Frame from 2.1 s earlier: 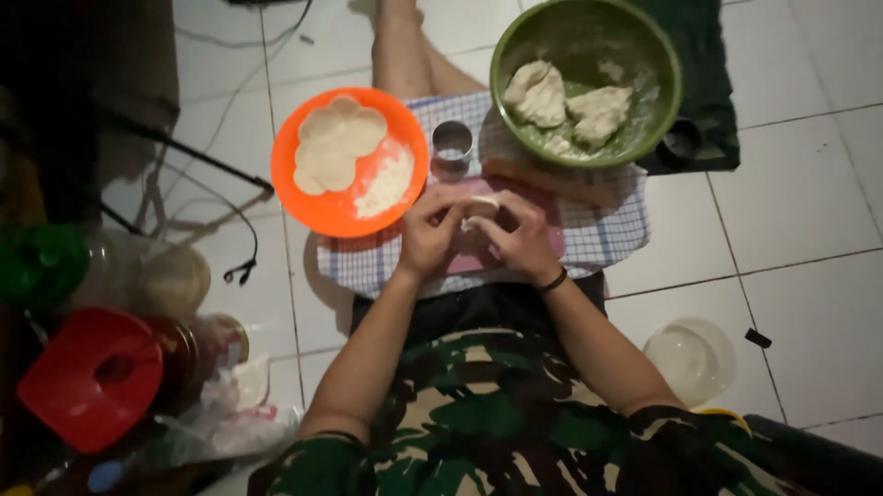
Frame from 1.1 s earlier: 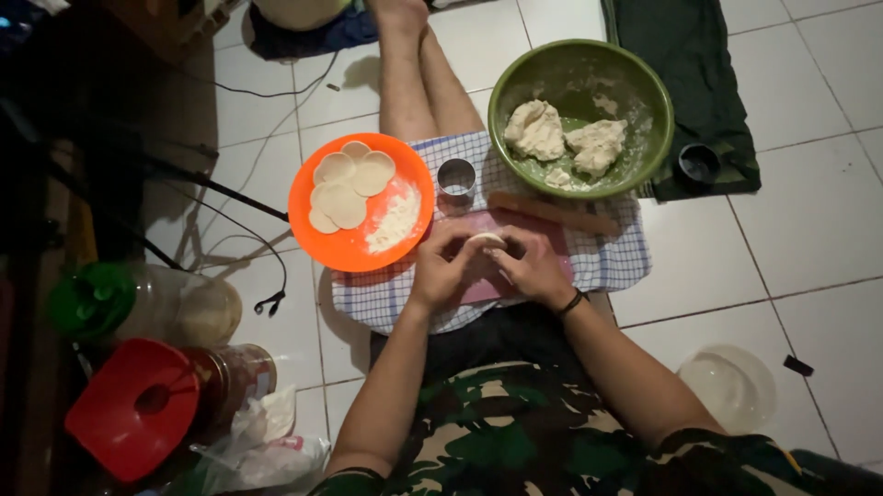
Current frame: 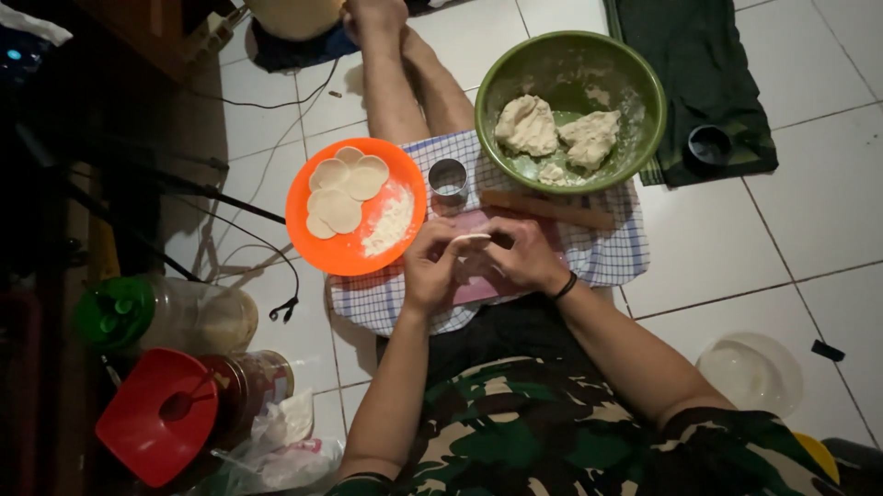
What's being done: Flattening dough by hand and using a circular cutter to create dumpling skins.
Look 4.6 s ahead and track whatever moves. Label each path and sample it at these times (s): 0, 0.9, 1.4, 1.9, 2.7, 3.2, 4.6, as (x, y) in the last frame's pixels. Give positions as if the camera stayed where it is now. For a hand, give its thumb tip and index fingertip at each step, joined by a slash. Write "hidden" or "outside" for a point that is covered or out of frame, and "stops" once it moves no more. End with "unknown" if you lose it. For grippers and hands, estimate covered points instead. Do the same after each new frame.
small round dough skin: (470, 240) (461, 234) (456, 238) (454, 246) (458, 239) (458, 249) (465, 236)
right hand: (477, 247)/(474, 239) (475, 257)/(473, 244) (466, 261)/(464, 242) (468, 257)/(469, 250) (474, 253)/(472, 244) (474, 262)/(470, 247) (474, 251)/(475, 244)

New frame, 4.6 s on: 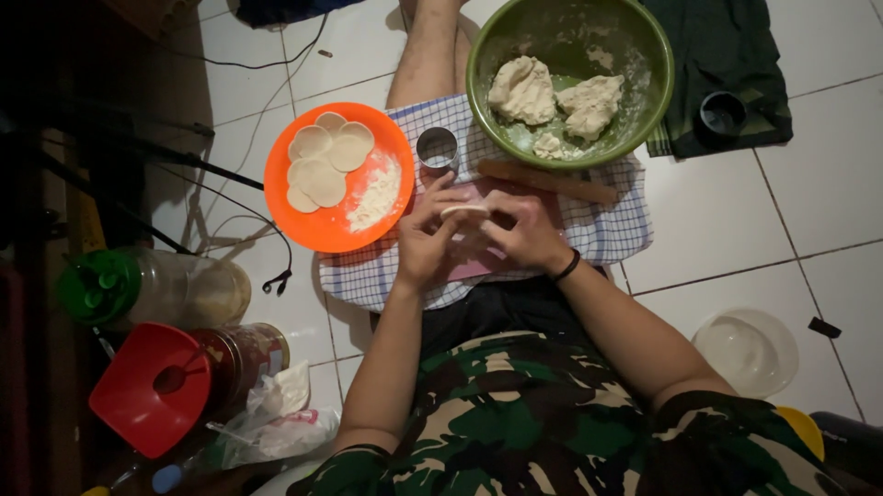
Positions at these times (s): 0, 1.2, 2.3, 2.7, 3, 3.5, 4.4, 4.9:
left hand: (469, 215)/(469, 213) (465, 209)/(451, 188) (469, 208)/(466, 190) (473, 214)/(472, 200) (473, 215)/(476, 203) (465, 209)/(476, 198) (451, 204)/(457, 177) (457, 209)/(469, 194)

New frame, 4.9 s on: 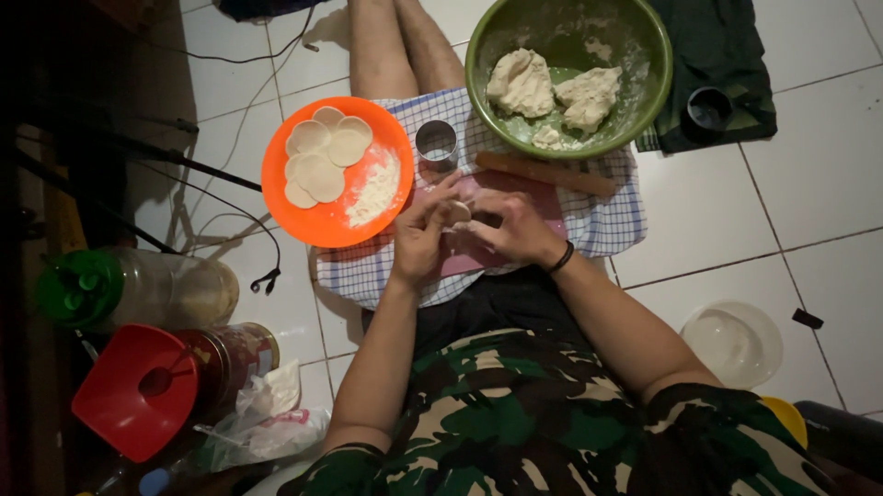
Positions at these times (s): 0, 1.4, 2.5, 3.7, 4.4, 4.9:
left hand: (450, 206)/(462, 190) (457, 210)/(465, 202) (459, 207)/(469, 186) (461, 208)/(469, 175) (462, 206)/(462, 203) (470, 215)/(465, 202)
right hand: (465, 228)/(468, 220) (464, 233)/(468, 217) (463, 227)/(472, 215) (474, 211)/(471, 222) stops

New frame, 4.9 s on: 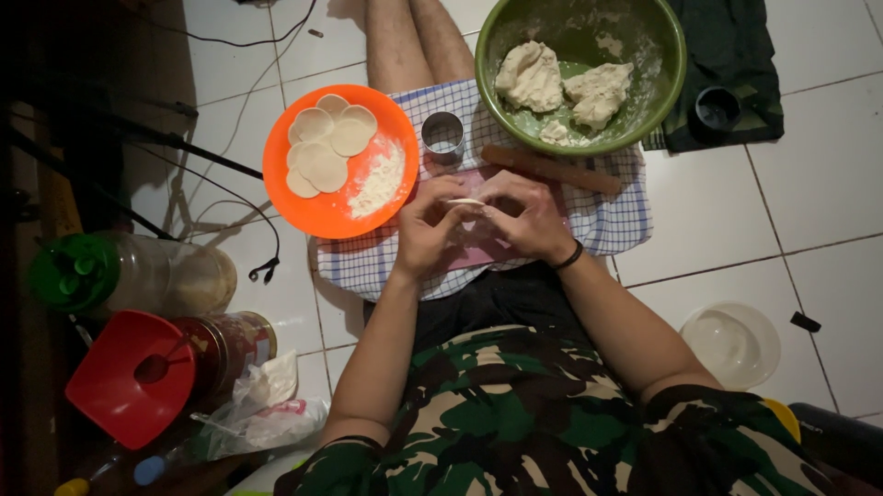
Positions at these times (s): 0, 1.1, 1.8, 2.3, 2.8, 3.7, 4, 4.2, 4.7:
small round dough skin: (465, 203) (460, 208) (460, 208) (468, 212) (455, 219) (458, 208) (457, 220) (457, 211) (456, 210)
left hand: (473, 208)/(469, 195) (477, 212)/(472, 206) (473, 210)/(475, 207) (461, 212)/(483, 199) (473, 223)/(491, 209) (468, 209)/(483, 210) (486, 222)/(486, 216) (477, 214)/(477, 209) (480, 215)/(475, 210)
right hand: (475, 209)/(477, 204) (474, 220)/(472, 207) (472, 226)/(470, 208) (469, 229)/(471, 218) (469, 229)/(456, 215) (472, 222)/(470, 217) stops

